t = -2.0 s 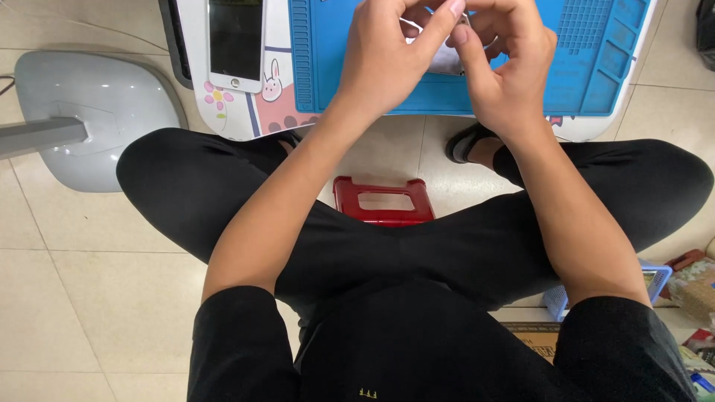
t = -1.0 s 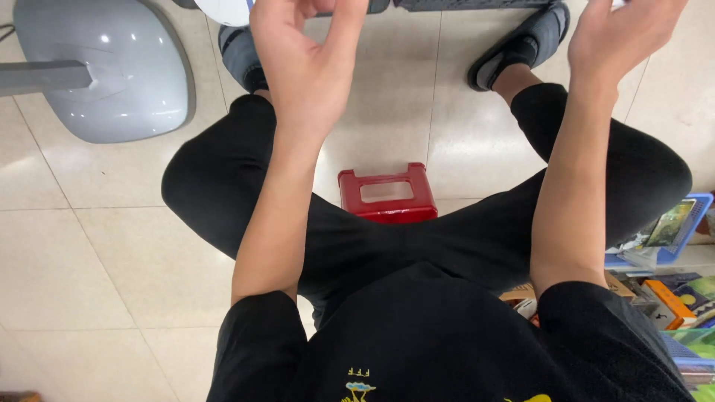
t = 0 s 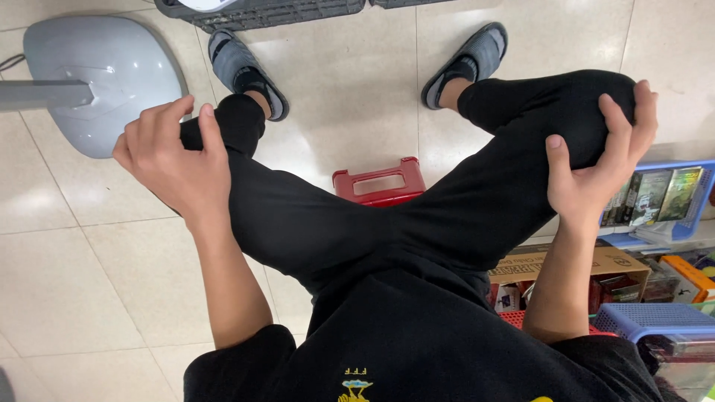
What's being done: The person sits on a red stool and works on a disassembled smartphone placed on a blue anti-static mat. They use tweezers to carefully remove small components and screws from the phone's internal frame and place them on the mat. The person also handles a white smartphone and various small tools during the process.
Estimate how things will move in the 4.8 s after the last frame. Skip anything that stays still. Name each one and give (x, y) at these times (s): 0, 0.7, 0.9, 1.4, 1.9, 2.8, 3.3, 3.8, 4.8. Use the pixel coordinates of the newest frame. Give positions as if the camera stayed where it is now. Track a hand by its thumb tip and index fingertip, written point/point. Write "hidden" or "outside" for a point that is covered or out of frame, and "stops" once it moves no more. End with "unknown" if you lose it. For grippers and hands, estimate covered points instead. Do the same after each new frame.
red plastic stool: (380, 184) (380, 184) (380, 184) (380, 184) (380, 184) (396, 186) (408, 58) (436, 42) (353, 144)
left hand: (200, 102)/(196, 102) (274, 48)/(267, 52) (288, 47)/(283, 50) (281, 59)/(278, 60) (278, 55)/(271, 58) (214, 82)/(183, 66) (184, 105)/(177, 96) (189, 125)/(187, 119) (183, 76)/(181, 78)
right hand: (557, 134)/(599, 98) (487, 185)/(539, 131) (449, 212)/(487, 161) (467, 176)/(446, 176) (529, 189)/(517, 187) (405, 234)/(392, 204) (428, 73)/(443, 51) (448, 72)/(459, 47) (375, 223)/(357, 167)

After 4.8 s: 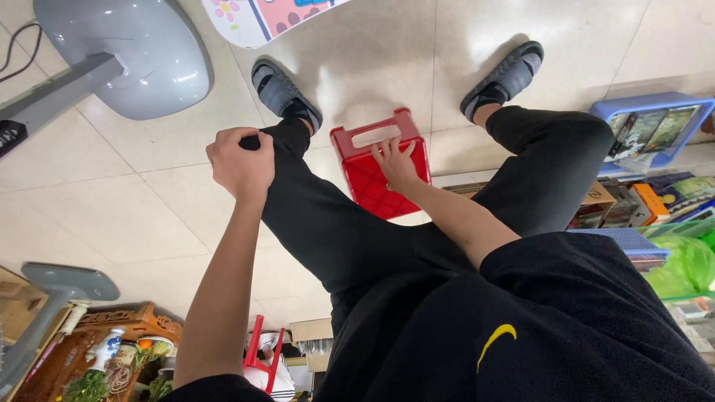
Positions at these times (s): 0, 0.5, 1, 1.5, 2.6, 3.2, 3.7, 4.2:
red plastic stool: (382, 168) (395, 109) (387, 115) (392, 75) stops
left hand: (260, 136)/(257, 136) (225, 89)/(226, 89) (224, 91)/(210, 89) (271, 138)/(252, 138) outside outside outside outside
right hand: (393, 190)/(378, 147) (405, 144)/(390, 98) (401, 130)/(393, 110) outside (383, 67)/(391, 65) outside outside outside

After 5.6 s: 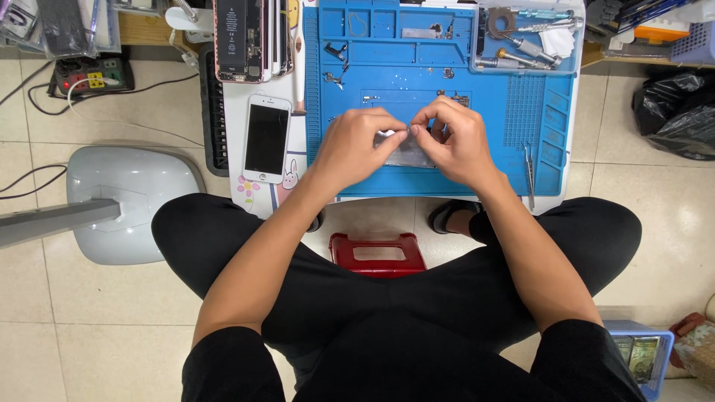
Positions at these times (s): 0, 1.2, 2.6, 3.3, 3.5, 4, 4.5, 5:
silver phone back housing: (411, 150) (403, 147) (406, 147) (402, 146) (408, 148) (392, 133) (393, 131) (394, 127)
left hand: (397, 136)/(403, 128) (361, 167)/(370, 125) (362, 170)/(369, 128) (363, 168)/(376, 126) (364, 162)/(374, 127) (345, 134)/(361, 120) (350, 133)/(367, 120) (351, 135)/(367, 119)
right hand: (415, 125)/(413, 127) (380, 160)/(383, 163) (378, 166)/(382, 166) (389, 156)/(391, 155) (415, 140)/(419, 129) (406, 121)/(409, 124) (411, 119)/(412, 122) (415, 119)/(411, 123)

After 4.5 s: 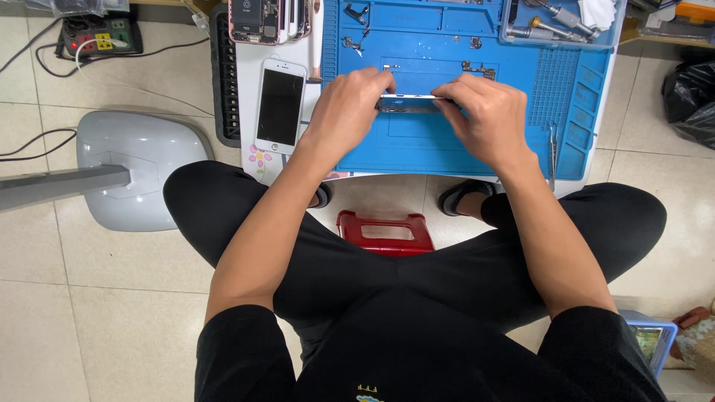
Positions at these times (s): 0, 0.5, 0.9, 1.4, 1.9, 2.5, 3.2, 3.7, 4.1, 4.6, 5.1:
silver phone back housing: (416, 104) (417, 100) (420, 100) (433, 98) (449, 72) (442, 81) (441, 81) (459, 66) (413, 129) (418, 113) (420, 107)
left hand: (369, 104)/(388, 91) (371, 106)/(389, 90) (383, 109)/(395, 89) (392, 101)/(407, 80) (424, 85)/(420, 72) (406, 75)/(411, 67) (402, 79)/(406, 70) (392, 80)/(401, 62) (336, 43)/(339, 34) (340, 38)/(346, 31) (331, 40)/(340, 41)
right hand: (436, 91)/(438, 95) (440, 92)/(436, 95) (442, 92)/(437, 94) (449, 87)/(447, 89) (479, 68)/(472, 69) (470, 78)/(462, 78) (470, 79)/(460, 79) (492, 58)/(483, 55) (430, 108)/(424, 112) (433, 93)/(429, 91) (433, 86)/(434, 83)

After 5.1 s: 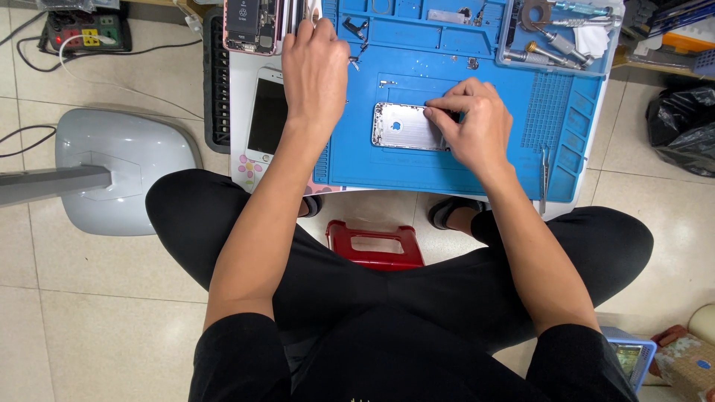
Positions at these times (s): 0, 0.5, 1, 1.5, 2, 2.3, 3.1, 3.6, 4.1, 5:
small dark flex cable part: (352, 59) (374, 96) (396, 136) (394, 138) (382, 142) hidden hidden hidden hidden hidden
left hand: (327, 55)/(336, 56) (384, 109)/(383, 116) (384, 130)/(379, 137) (376, 136)/(378, 139) (364, 139)/(374, 130) (366, 140)/(374, 136) (366, 136)/(375, 136) (371, 139)/(372, 140) (370, 138)/(369, 141) (367, 109)/(371, 95)
right hand: (428, 106)/(429, 103) (415, 116)/(416, 104) (406, 137)/(405, 139) (405, 137)/(404, 139) (388, 148)/(388, 140) (390, 148)/(386, 143) (389, 140)/(387, 139) (393, 146)/(391, 146) stops

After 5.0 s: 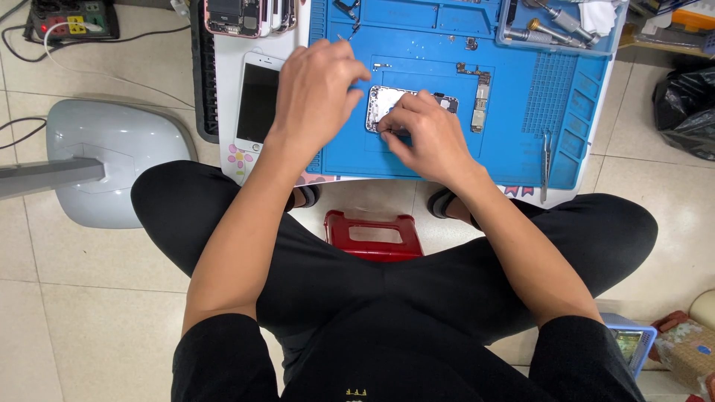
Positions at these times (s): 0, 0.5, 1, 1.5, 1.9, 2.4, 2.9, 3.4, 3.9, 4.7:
thin silver metal bracket: (345, 41) (345, 41) (349, 47) (389, 68) (431, 90) (425, 91) hidden hidden hidden hidden
left hand: (361, 92)/(365, 76) (340, 58)/(339, 35) (320, 39)/(334, 44) (362, 61)/(367, 59) (424, 86)/(423, 90) (419, 94)/(420, 92) (370, 129)/(372, 123) (374, 126)/(369, 126) stops
right hand: (388, 131)/(386, 131) (388, 132)/(384, 126) (393, 129)/(399, 126) (436, 87)/(425, 98) (432, 91)/(432, 98) (427, 93)/(428, 95) (410, 122)/(404, 130) (395, 128)/(396, 131) (394, 129)/(395, 130) (397, 134)/(393, 128)

